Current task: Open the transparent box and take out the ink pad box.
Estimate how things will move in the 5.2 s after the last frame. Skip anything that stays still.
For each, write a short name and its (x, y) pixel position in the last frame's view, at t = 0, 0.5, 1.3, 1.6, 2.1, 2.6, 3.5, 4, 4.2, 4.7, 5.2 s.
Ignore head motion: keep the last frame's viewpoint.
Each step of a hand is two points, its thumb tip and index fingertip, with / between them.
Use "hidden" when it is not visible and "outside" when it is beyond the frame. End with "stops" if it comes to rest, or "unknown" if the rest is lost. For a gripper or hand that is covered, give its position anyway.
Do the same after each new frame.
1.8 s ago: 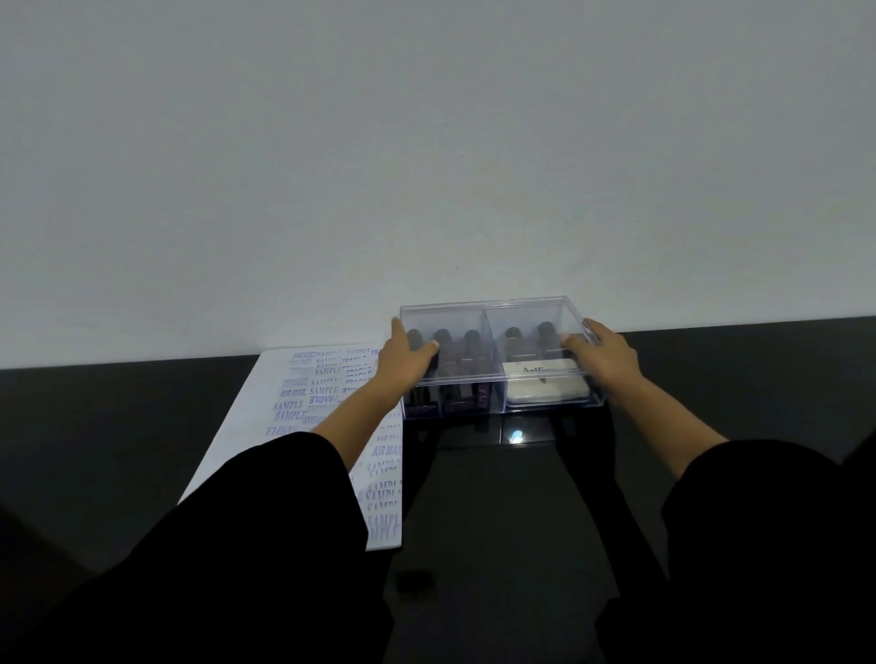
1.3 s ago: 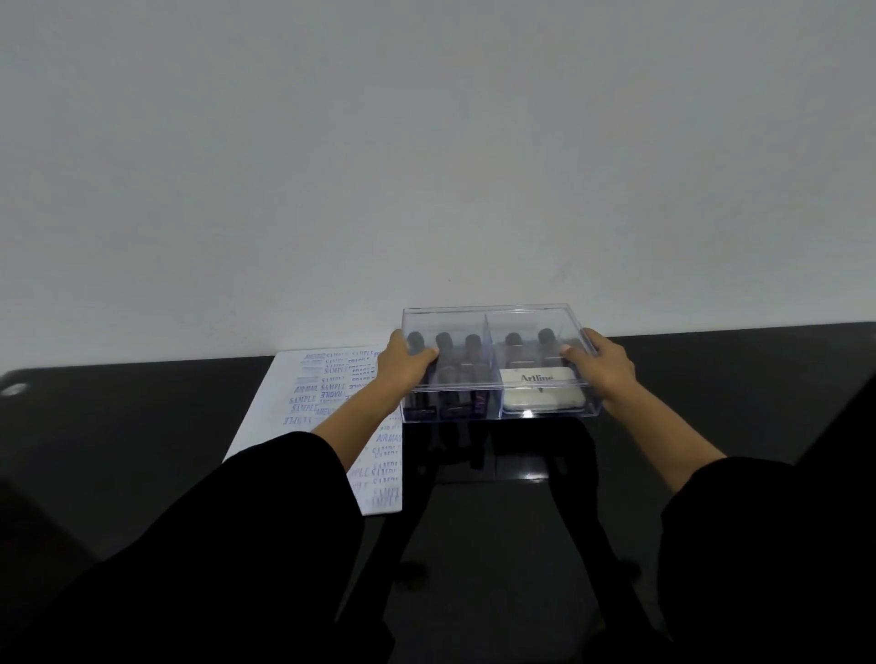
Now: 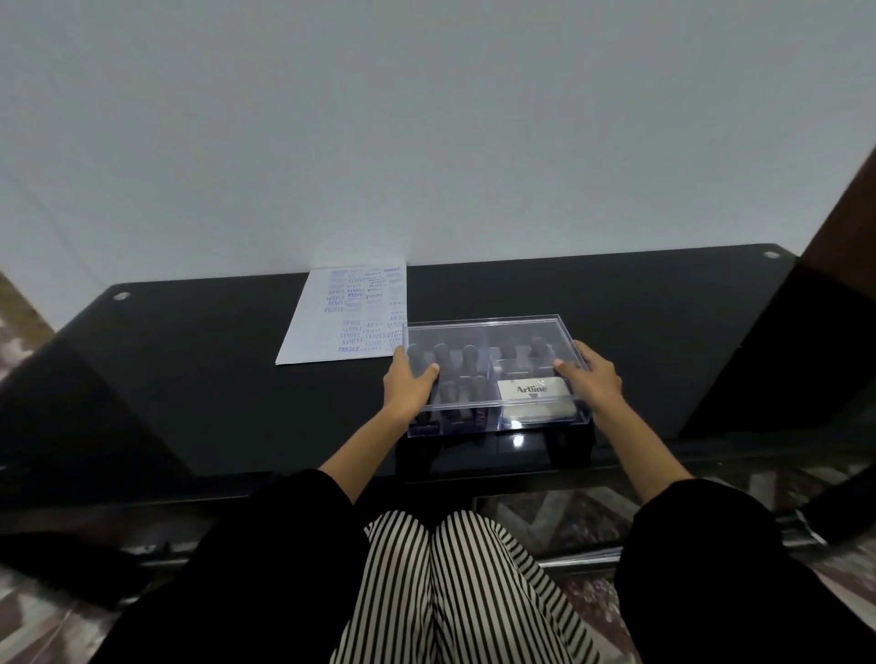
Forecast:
clear plastic compartment box: (495, 389) (500, 379) (497, 370) stops
clear plastic lid: (493, 359) (494, 350) (492, 299) (482, 265) (476, 287) (475, 303) stops
left hand: (434, 363)/(407, 344) (437, 354)/(422, 340) (428, 299)/(410, 289) (418, 268)/(399, 252) (429, 289)/(414, 288) (440, 290)/(417, 294) (453, 282)/(451, 280) (497, 334)/(498, 336) (500, 352)/(506, 349) (501, 358)/(504, 351) (498, 357)/(503, 357)
right hand: (558, 359)/(559, 342) (559, 350)/(563, 333) (572, 294)/(563, 286) (556, 258)/(553, 257) (523, 273)/(527, 278) (518, 297)/(535, 300) (539, 283)/(546, 288) (550, 346)/(553, 352) (546, 357)/(553, 366) (549, 366)/(558, 361) (543, 370)/(553, 360)

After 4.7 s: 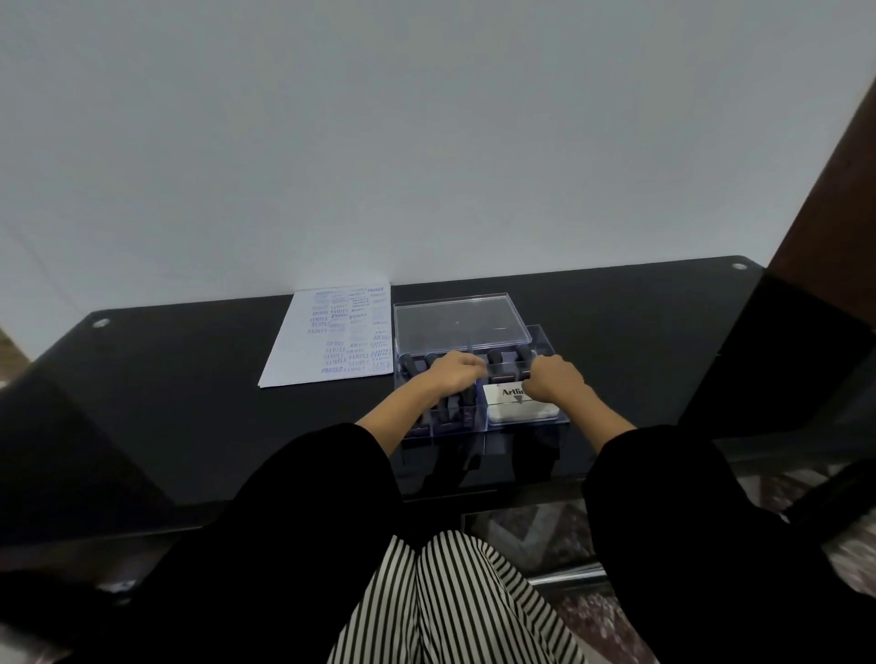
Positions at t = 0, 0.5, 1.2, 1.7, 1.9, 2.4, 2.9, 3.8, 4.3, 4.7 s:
Artline ink pad tin: (519, 401) (519, 401) (515, 387) (522, 369) (518, 390) (501, 452) (502, 457) (496, 457) (498, 449) (496, 442)
left hand: (483, 373)/(486, 367) (480, 373)/(486, 372) (482, 377)/(485, 377) (468, 372)/(469, 358) (490, 394)/(479, 363) (487, 483)/(476, 420) (483, 489)/(478, 427) (473, 424)/(477, 422) (434, 413)/(444, 402) (438, 403)/(442, 401)
right hand: (531, 380)/(540, 375) (525, 384)/(534, 374) (536, 372)/(532, 355) (549, 357)/(550, 336) (543, 381)/(545, 364) (524, 443)/(524, 425) (510, 443)/(524, 424) (509, 418)/(507, 410) (526, 401)/(517, 391) (527, 395)/(519, 383)

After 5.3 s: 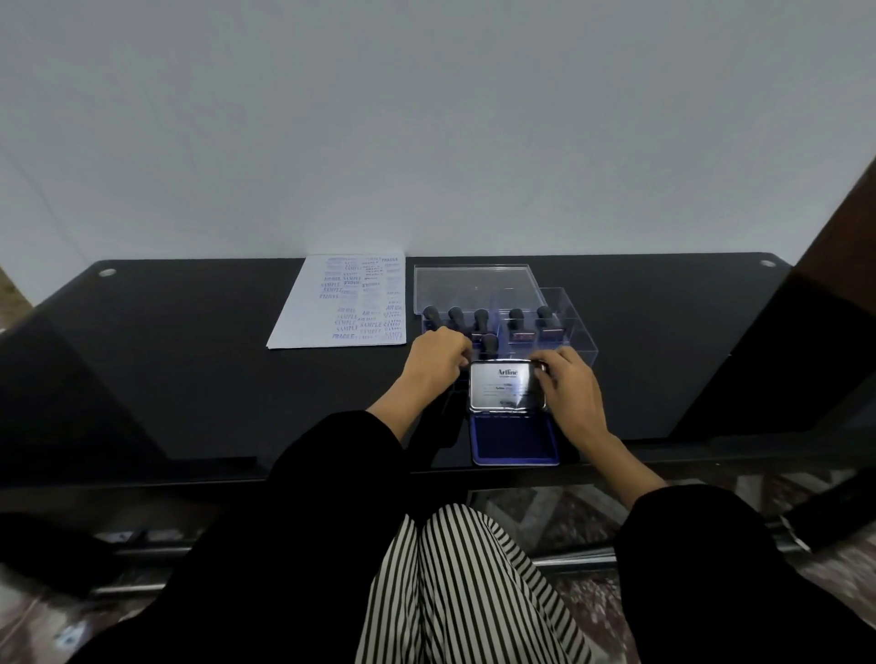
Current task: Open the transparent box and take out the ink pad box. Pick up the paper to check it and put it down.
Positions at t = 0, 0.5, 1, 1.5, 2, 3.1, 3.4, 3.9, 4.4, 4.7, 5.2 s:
white paper with blue stamp marks: (345, 298) (345, 298) (345, 298) (345, 298) (345, 298) (347, 302) (339, 241) (340, 257) (334, 279) (346, 339) (349, 387)
left hand: (459, 353)/(464, 354) (458, 355)/(470, 331) (455, 351)/(471, 321) (421, 321)/(432, 291) (295, 277)/(297, 249) (297, 282)/(302, 281) (285, 234)/(289, 227) (289, 290)/(281, 271) (270, 315)/(266, 298) (274, 356)/(279, 341) (279, 396)/(274, 389)
right hand: (540, 367)/(532, 356) (536, 376)/(536, 363) (538, 376)/(539, 365) (526, 326)/(526, 304) (375, 278)/(387, 253) (380, 297)/(386, 290) (377, 252)/(386, 239) (378, 300)/(391, 265) (402, 319)/(394, 294) (410, 361)/(407, 353) (405, 395)/(414, 382)

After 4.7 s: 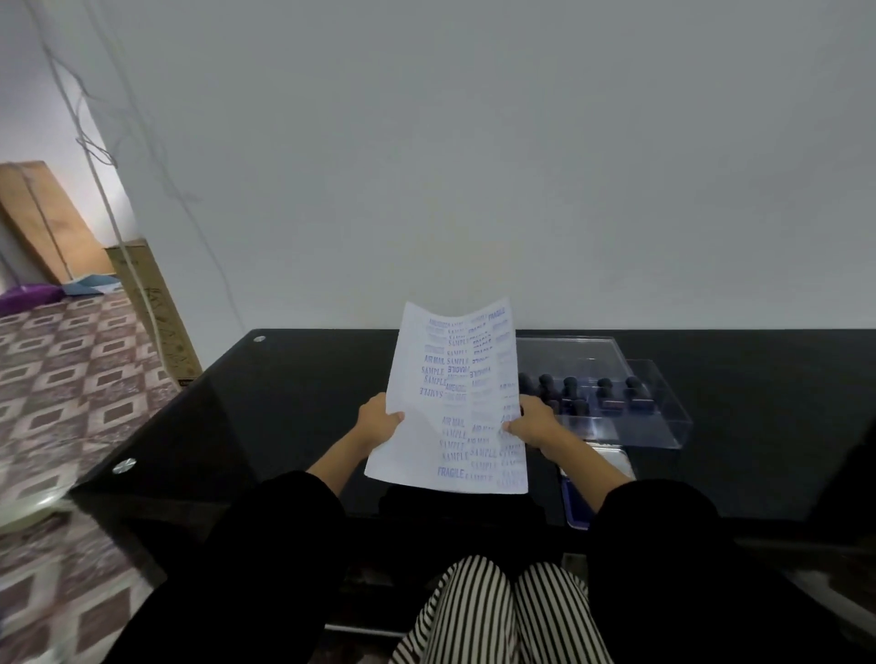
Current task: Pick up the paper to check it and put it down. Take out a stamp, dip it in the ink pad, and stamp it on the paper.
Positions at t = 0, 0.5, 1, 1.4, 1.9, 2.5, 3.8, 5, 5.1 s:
white paper with blue stamp marks: (453, 401) (452, 443) (453, 448) (448, 440) stops
black-handled rubber stamp: (638, 393) (638, 393) (638, 393) (638, 393) (638, 393) hidden (628, 360) (609, 471) (612, 476)
left hand: (397, 412)/(399, 399) (397, 447)/(390, 441) (398, 440)/(383, 434) (483, 386)/(477, 369) (582, 354)/(579, 345) (607, 376)/(598, 350) (595, 360)/(584, 336) (546, 477)/(547, 450) (547, 474)/(548, 446)
right hand: (510, 423)/(505, 416) (504, 454)/(510, 443) (524, 442)/(525, 449) (568, 390)/(560, 398) (635, 359)/(626, 359) (633, 371)/(634, 366) (623, 359)/(627, 339) (599, 476)/(602, 456) (600, 479)/(604, 462)

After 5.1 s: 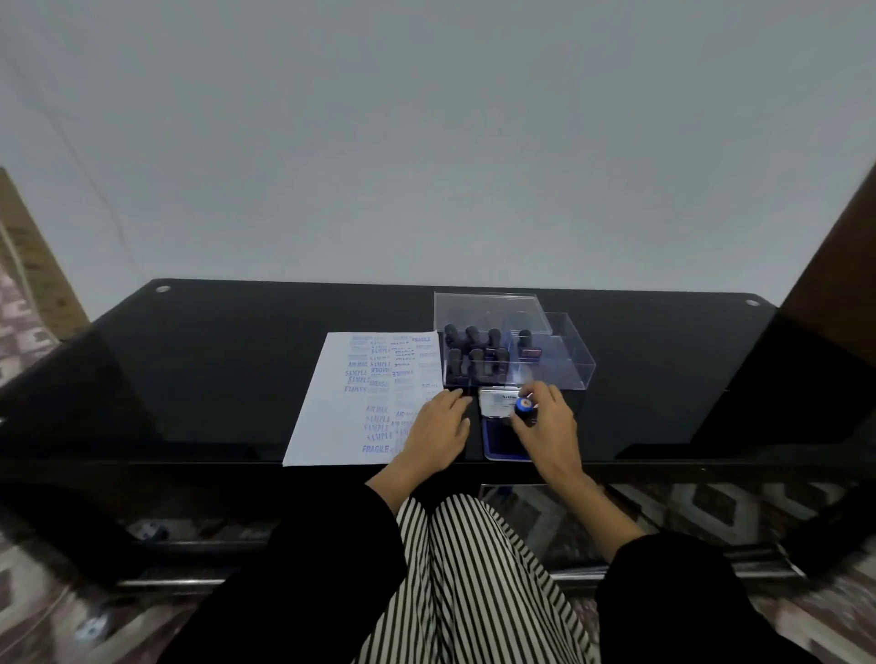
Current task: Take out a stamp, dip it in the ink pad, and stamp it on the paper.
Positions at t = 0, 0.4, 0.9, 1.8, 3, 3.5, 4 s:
black-handled rubber stamp: (526, 412) hidden hidden hidden hidden (391, 366) (343, 373)
left hand: (468, 413)/(469, 388) (471, 424)/(464, 396) (472, 425)/(465, 396) (471, 424)/(464, 397) (465, 409)/(462, 394) (327, 361)/(338, 349) (321, 378)/(325, 360)
right hand: (514, 414)/(519, 398) (508, 401)/(508, 400) (508, 399)/(507, 396) (508, 405)/(506, 405) (506, 399)/(509, 403) (387, 346)/(396, 357) (331, 362)/(346, 366)

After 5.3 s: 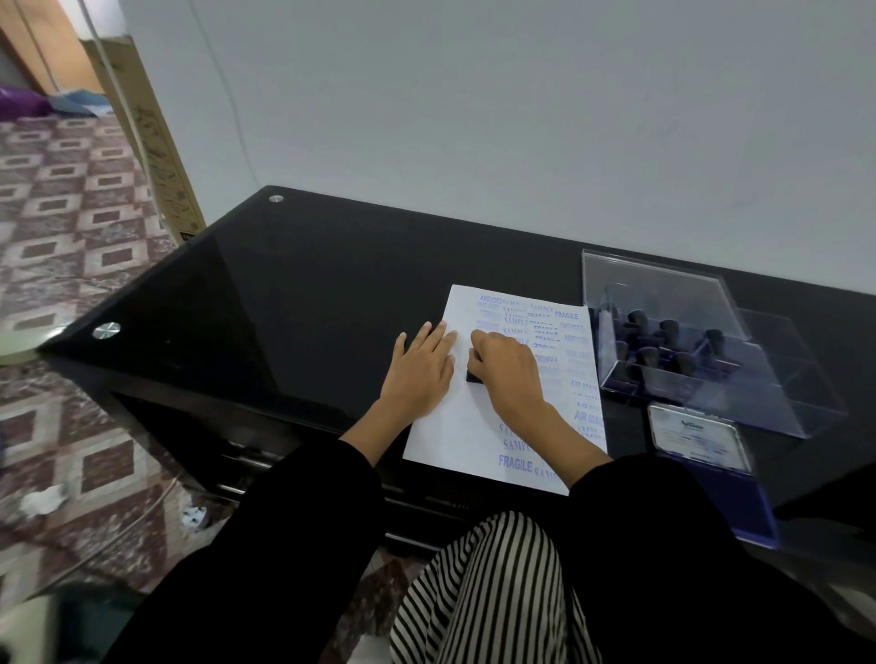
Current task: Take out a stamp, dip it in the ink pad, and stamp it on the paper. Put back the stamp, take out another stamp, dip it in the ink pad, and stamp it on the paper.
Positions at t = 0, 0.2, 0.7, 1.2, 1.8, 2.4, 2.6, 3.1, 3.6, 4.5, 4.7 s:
black-handled rubber stamp: (475, 370) (475, 370) (475, 370) (475, 370) (501, 358) (546, 357) (598, 335) (798, 310) (764, 337) (741, 346) (741, 345)
left hand: (448, 352)/(449, 326) (447, 353)/(450, 326) (448, 353)/(449, 326) (448, 353)/(450, 326) (447, 353)/(450, 325) (448, 353)/(451, 329) (484, 330)/(484, 312) (741, 313)/(746, 290) (739, 332)/(738, 307) stops
right hand: (477, 343)/(483, 356) (481, 344)/(487, 362) (477, 346)/(483, 360) (479, 346)/(486, 358) (499, 336)/(507, 353) (552, 334)/(553, 354) (614, 302)/(613, 318) (805, 288)/(828, 276) (757, 330)/(767, 318) (755, 339)/(759, 324) (754, 339)/(756, 323)

